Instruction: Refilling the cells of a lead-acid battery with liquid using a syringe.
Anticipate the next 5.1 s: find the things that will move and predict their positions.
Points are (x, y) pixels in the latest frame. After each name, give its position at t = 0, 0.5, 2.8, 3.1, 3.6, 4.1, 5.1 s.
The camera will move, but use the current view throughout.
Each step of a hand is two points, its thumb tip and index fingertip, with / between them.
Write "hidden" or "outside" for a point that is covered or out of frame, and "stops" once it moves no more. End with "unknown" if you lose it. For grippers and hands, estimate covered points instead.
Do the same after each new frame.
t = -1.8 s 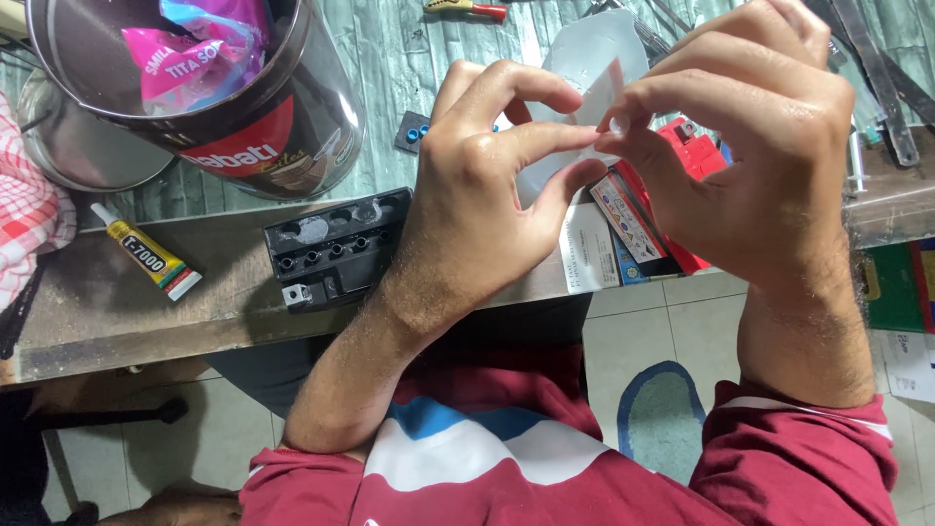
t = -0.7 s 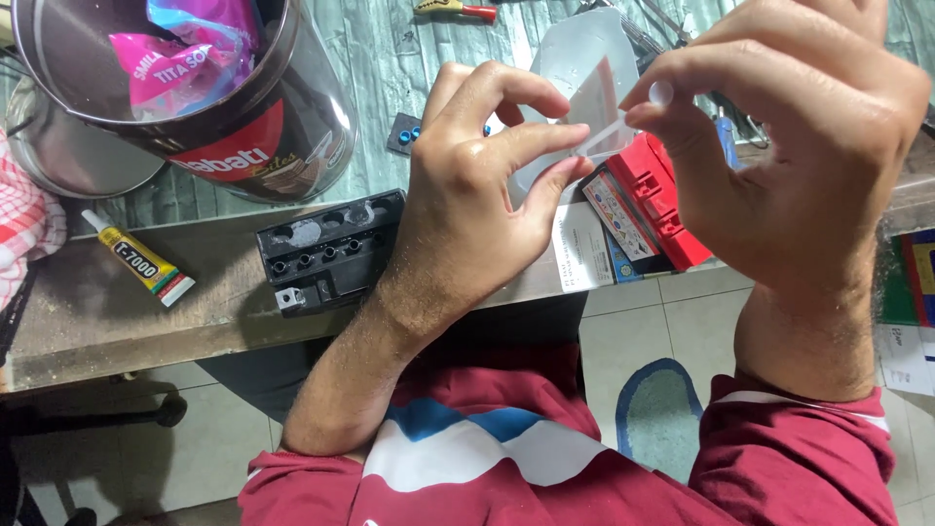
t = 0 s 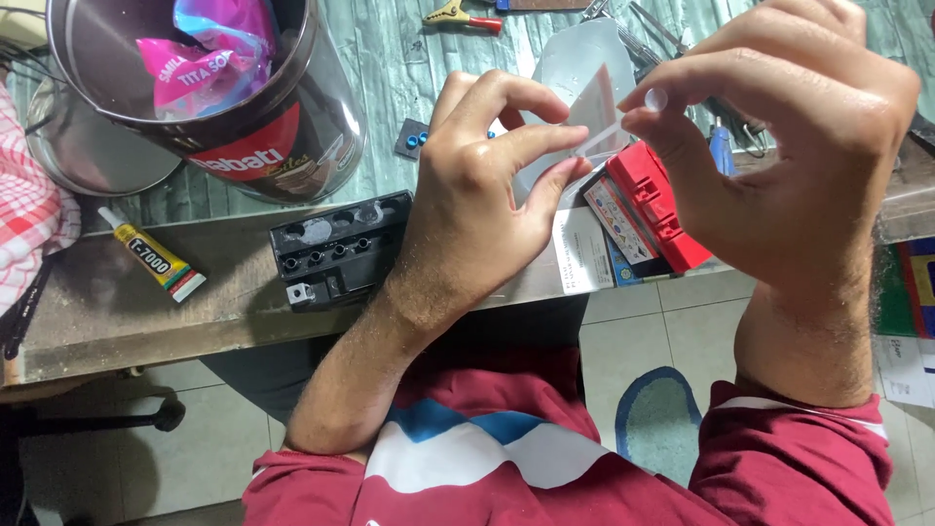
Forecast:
thin clear plastic syringe: (602, 136) (604, 137) (541, 191) (428, 256) (285, 280) (277, 267) (285, 258)
black lead-acid battery: (348, 251) (348, 251) (349, 260) (388, 252) (404, 243) stops
left hand: (583, 156)/(582, 133) (585, 159)/(589, 136) (334, 316)/(252, 239) (368, 308)/(295, 231) (380, 303)/(316, 220) stops
right hand: (631, 75)/(652, 119) (628, 73)/(654, 112) (662, 289)/(642, 274) (532, 309)/(551, 277) (198, 325)/(398, 269) (241, 269)/(371, 274) (292, 245)/(362, 275)

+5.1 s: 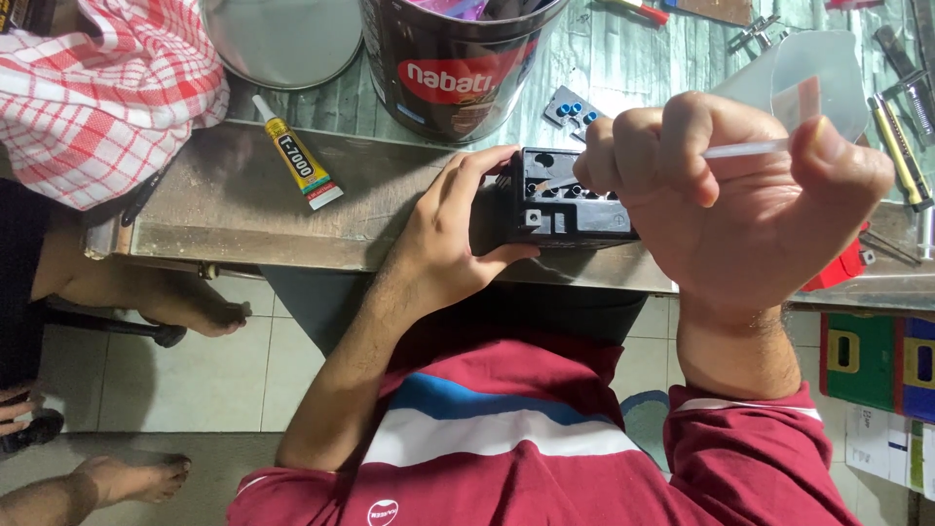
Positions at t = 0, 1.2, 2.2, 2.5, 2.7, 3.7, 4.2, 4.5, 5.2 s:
thin clear plastic syringe: (665, 161) (622, 159) (686, 168) (682, 168) (665, 169) (810, 178) (762, 182) (764, 180) (742, 177)
right hand: (815, 134)/(708, 197) (735, 116)/(629, 201) (830, 143)/(707, 200) (810, 141)/(698, 194) (761, 145)/(682, 183) (918, 175)/(835, 180) (847, 167)/(806, 174) (857, 165)/(809, 168) (820, 164)/(782, 162)

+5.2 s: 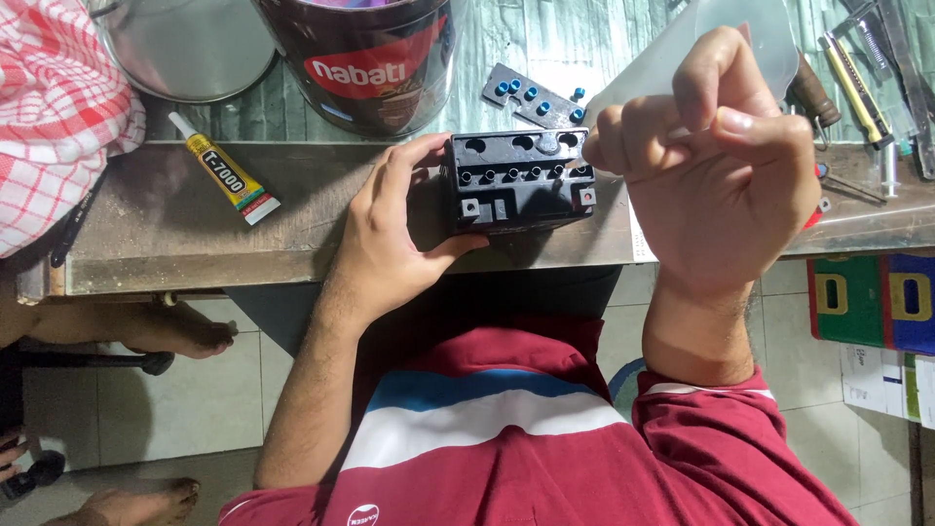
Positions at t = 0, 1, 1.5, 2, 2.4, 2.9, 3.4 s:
thin clear plastic syringe: (657, 142) (827, 103) (790, 62) (757, 26) (738, 5) outside outside
left hand: (488, 238)/(443, 140) (474, 230)/(435, 136) (527, 211)/(465, 107) (758, 47)/outside (757, 33)/outside (737, 3)/outside outside
right hand: (730, 120)/(695, 121) outside unknown

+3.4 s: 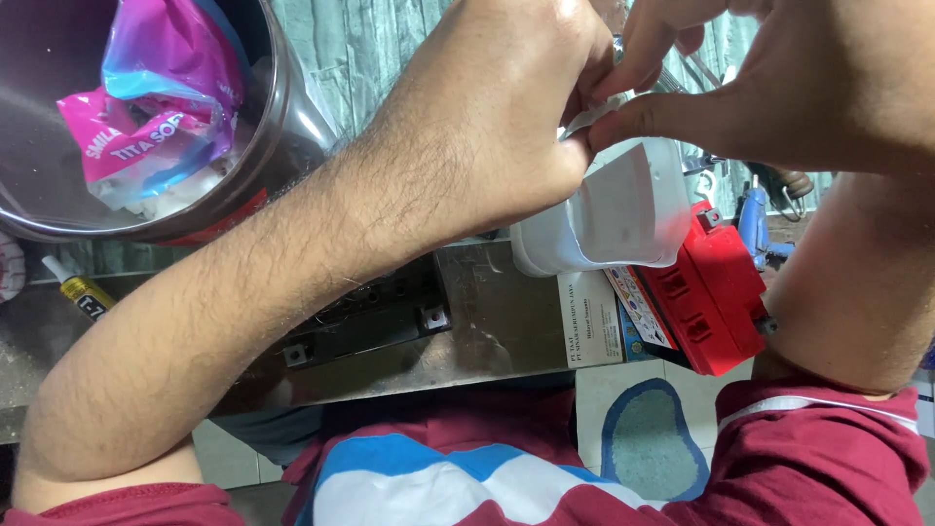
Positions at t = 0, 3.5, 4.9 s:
thin clear plastic syringe: (581, 121) (584, 135) (622, 155)
left hand: (601, 133)/(575, 133) (582, 155)/(554, 148) (580, 140)/(579, 129)

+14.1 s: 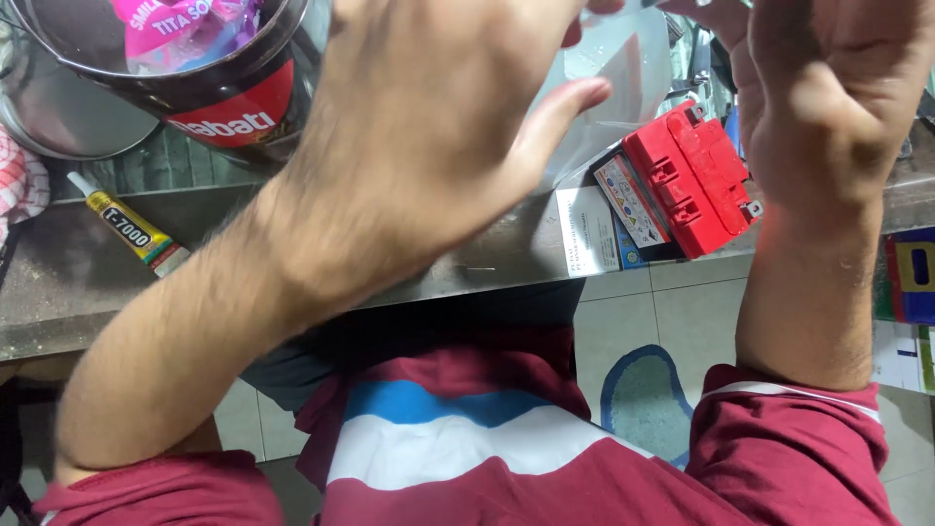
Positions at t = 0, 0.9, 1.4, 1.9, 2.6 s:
thin clear plastic syringe: hidden (708, 62) (455, 179) (389, 184) (377, 191)
black lead-acid battery: hidden (374, 196) (396, 215) (389, 213) (385, 215)
left hand: (593, 97)/(574, 15) (370, 250)/(277, 165) (382, 271)/(303, 178) stops

